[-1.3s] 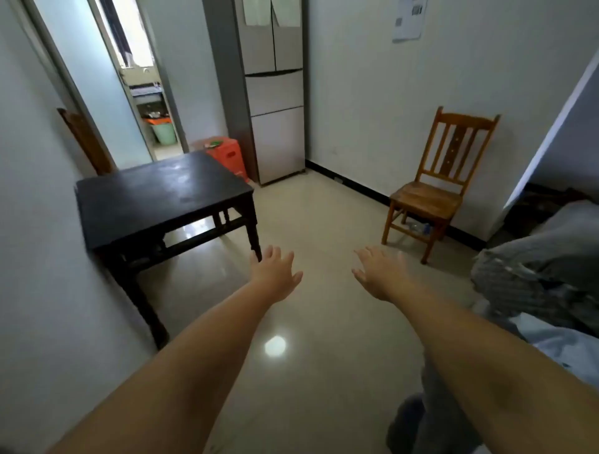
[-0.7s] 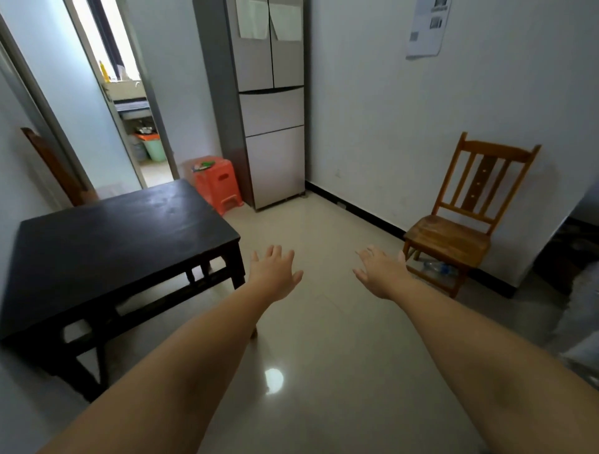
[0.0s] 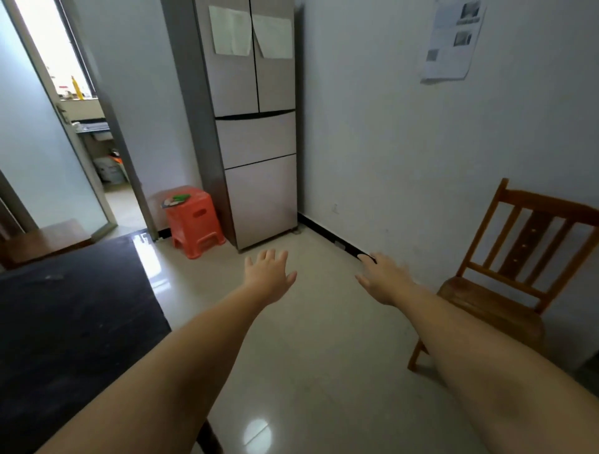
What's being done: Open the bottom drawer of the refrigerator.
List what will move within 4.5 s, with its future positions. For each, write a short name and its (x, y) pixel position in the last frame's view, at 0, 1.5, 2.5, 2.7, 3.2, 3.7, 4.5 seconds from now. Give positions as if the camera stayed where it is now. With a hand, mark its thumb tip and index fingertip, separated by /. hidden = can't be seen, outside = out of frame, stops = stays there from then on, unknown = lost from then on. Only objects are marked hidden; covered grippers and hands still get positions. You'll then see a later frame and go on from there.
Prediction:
middle refrigerator door: (257, 139) (257, 139) (257, 139) (259, 136) (274, 144) (304, 148) (319, 143)
left hand: (295, 271)/(284, 249) (250, 144)/(242, 142) (224, 130)/(220, 133) (223, 129)/(218, 134) (255, 140)/(249, 140) (295, 125)/(301, 116) (335, 123)/(337, 114)
right hand: (357, 273)/(360, 254) (280, 142)/(281, 139) (241, 127)/(240, 120) (242, 127)/(240, 120) (265, 123)/(265, 126) (299, 127)/(304, 119) (344, 122)/(345, 115)

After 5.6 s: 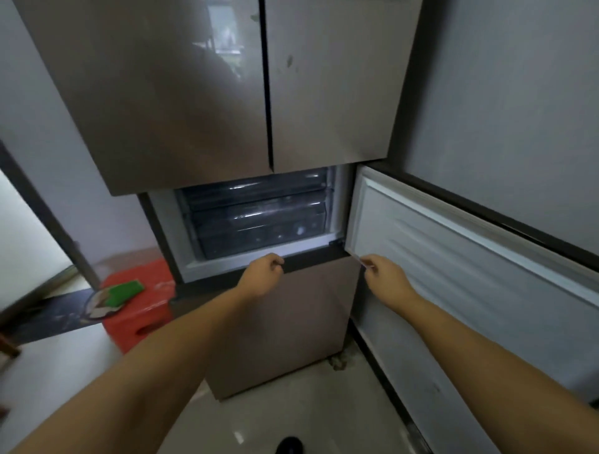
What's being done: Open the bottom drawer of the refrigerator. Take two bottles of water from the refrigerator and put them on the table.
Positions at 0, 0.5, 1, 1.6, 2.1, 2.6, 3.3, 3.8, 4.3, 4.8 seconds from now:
clear plastic refrigerator drawer: (262, 225) (262, 225) (263, 224) (282, 251) (287, 265) (279, 254) stops
blue-label water bottle: hidden hidden hidden (259, 226) (259, 226) (259, 226) (233, 234) (260, 186) (364, 219) (402, 281)
red-label water bottle: hidden hidden hidden (289, 229) (289, 229) (289, 229) (262, 239) (292, 200) (419, 229) (475, 336)
left hand: (276, 268)/(282, 265) (227, 228)/(229, 227) (218, 223)/(223, 215) (233, 271)/(236, 264) (240, 297)/(244, 284) (265, 234)/(270, 238) (263, 261)/(253, 260) (289, 214)/(285, 224) (368, 233)/(363, 240) (425, 302)/(416, 289)
right hand: (369, 272)/(361, 261) (300, 213)/(299, 214) (297, 206)/(294, 208) (324, 251)/(318, 246) (334, 270)/(327, 265) (306, 229)/(302, 237) (271, 251)/(288, 259) (307, 209)/(310, 222) (398, 238)/(404, 238) (462, 332)/(499, 332)

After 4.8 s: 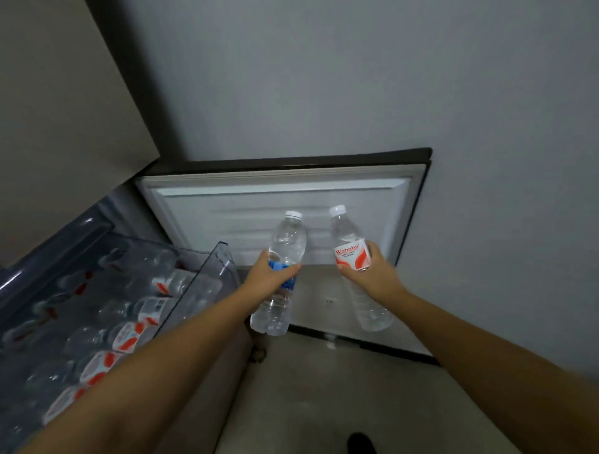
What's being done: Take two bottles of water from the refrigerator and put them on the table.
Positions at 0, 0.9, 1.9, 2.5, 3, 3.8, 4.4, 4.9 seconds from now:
blue-label water bottle: (281, 274) outside hidden hidden hidden hidden hidden hidden
red-label water bottle: (358, 271) outside hidden hidden hidden hidden hidden hidden
left hand: (299, 265)/(284, 259) outside unknown
right hand: (337, 266)/(353, 245) outside unknown

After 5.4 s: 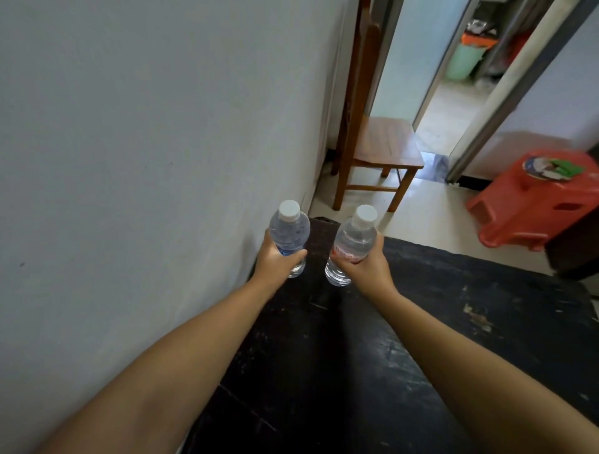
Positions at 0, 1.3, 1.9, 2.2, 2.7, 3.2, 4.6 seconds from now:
blue-label water bottle: (290, 241) outside hidden hidden hidden hidden hidden
red-label water bottle: (352, 246) outside hidden hidden hidden hidden hidden
left hand: (308, 253)/(287, 229) outside unknown
right hand: (331, 256)/(363, 226) outside unknown

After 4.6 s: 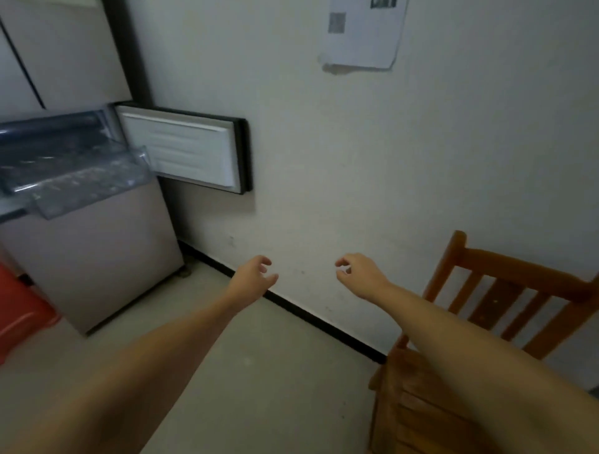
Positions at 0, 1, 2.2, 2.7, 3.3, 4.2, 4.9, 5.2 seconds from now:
red-label water bottle: hidden hidden (87, 153) (87, 153) (95, 153) (100, 165) (90, 141) (105, 136)
red-label water bottle: hidden hidden (107, 150) (107, 150) (113, 153) (119, 163) (118, 141) (130, 138)
left hand: (276, 276)/(269, 266) (110, 193)/(103, 192) (108, 153)/(99, 153) (106, 165)/(94, 149) (103, 166)/(94, 151) (108, 161)/(82, 158) (88, 125)/(101, 140) (109, 125)/(113, 133)
right hand: (337, 270)/(337, 265) (145, 185)/(146, 187) (113, 152)/(107, 144) (119, 157)/(103, 143) (116, 160)/(110, 151) (102, 155)/(117, 148) (98, 121)/(98, 135) (116, 122)/(118, 127)

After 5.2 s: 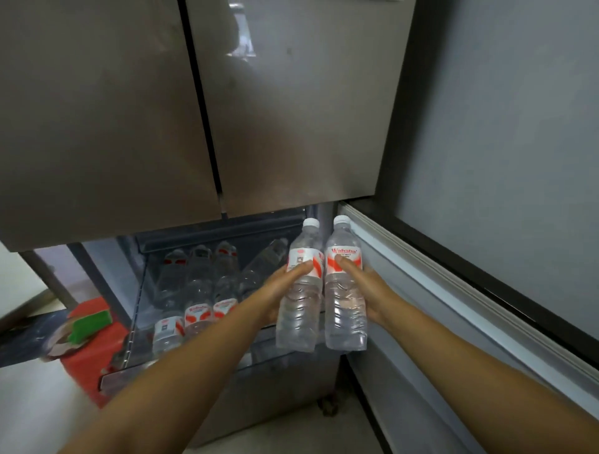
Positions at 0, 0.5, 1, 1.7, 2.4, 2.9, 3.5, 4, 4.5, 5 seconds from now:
red-label water bottle: (301, 286) (310, 316) outside hidden hidden hidden hidden hidden hidden hidden
red-label water bottle: (344, 285) (389, 342) outside hidden hidden hidden hidden hidden hidden hidden
left hand: (317, 265)/(318, 268) (331, 307)/(322, 290) outside/(444, 450) unknown
right hand: (333, 260)/(332, 259) (371, 315)/(399, 307) outside unknown

